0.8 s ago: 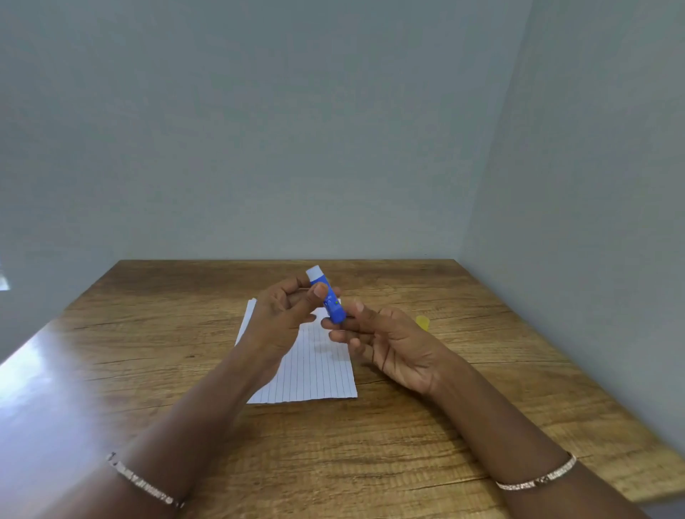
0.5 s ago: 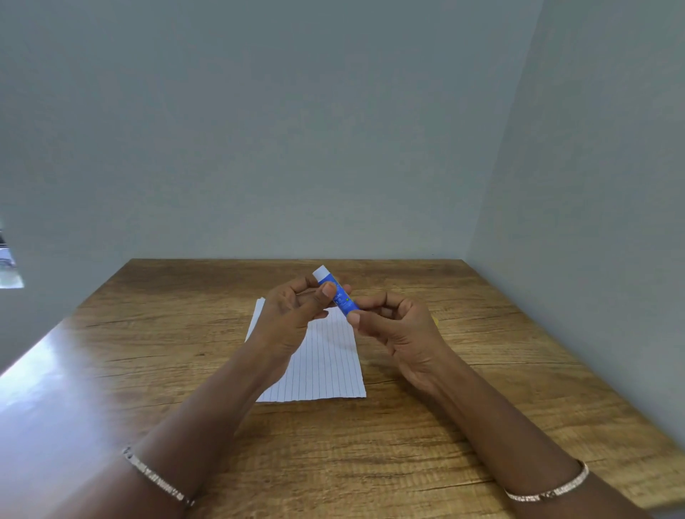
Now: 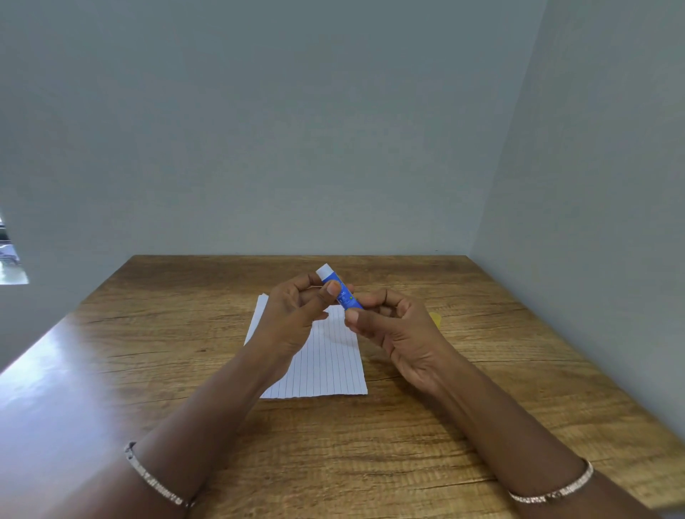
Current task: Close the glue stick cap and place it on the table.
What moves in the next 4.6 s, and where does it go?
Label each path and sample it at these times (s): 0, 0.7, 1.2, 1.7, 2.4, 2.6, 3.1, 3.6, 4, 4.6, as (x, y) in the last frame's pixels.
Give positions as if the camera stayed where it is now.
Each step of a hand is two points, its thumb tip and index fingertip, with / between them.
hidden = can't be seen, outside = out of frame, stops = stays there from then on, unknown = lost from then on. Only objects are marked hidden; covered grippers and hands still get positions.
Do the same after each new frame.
right hand: (350, 317)/(358, 305) (352, 323)/(355, 305) (356, 320)/(358, 303) (357, 310)/(356, 304) (355, 314)/(354, 299) (360, 296)/(345, 306) (362, 292)/(347, 304) (354, 300)/(344, 306) (351, 311)/(362, 307) (355, 296)/(344, 307)

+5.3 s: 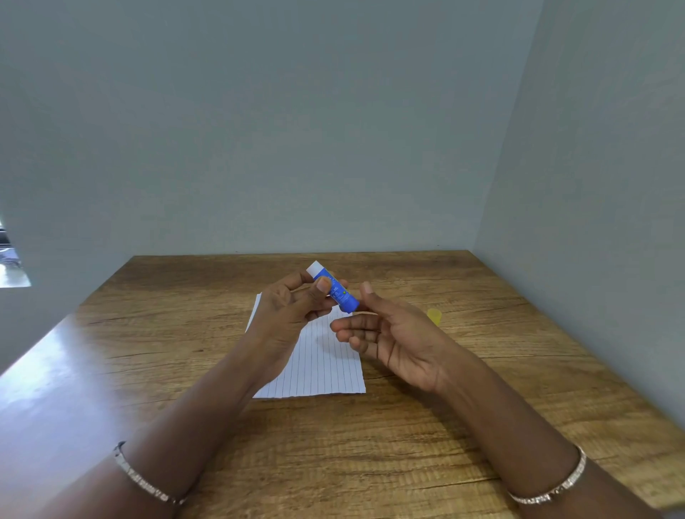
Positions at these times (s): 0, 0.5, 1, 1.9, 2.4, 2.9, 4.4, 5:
blue glue stick: (333, 287) (334, 286) (336, 287) (336, 286) (331, 292) (334, 305) (347, 312) (356, 302)
yellow glue stick cap: (435, 317) (435, 317) (435, 317) (435, 317) (435, 317) (389, 289) (352, 285) (372, 277)
left hand: (328, 284)/(336, 281) (329, 285)/(336, 279) (330, 285)/(337, 280) (331, 283)/(337, 277) (338, 287)/(336, 276) (349, 304)/(341, 290) (347, 297)/(361, 309) (350, 293)/(350, 299)
right hand: (358, 286)/(339, 305) (358, 285)/(338, 304) (358, 288)/(345, 301) (354, 296)/(351, 300) (420, 298)/(434, 284) (379, 296)/(381, 273) (338, 347)/(352, 281) (373, 278)/(360, 285)

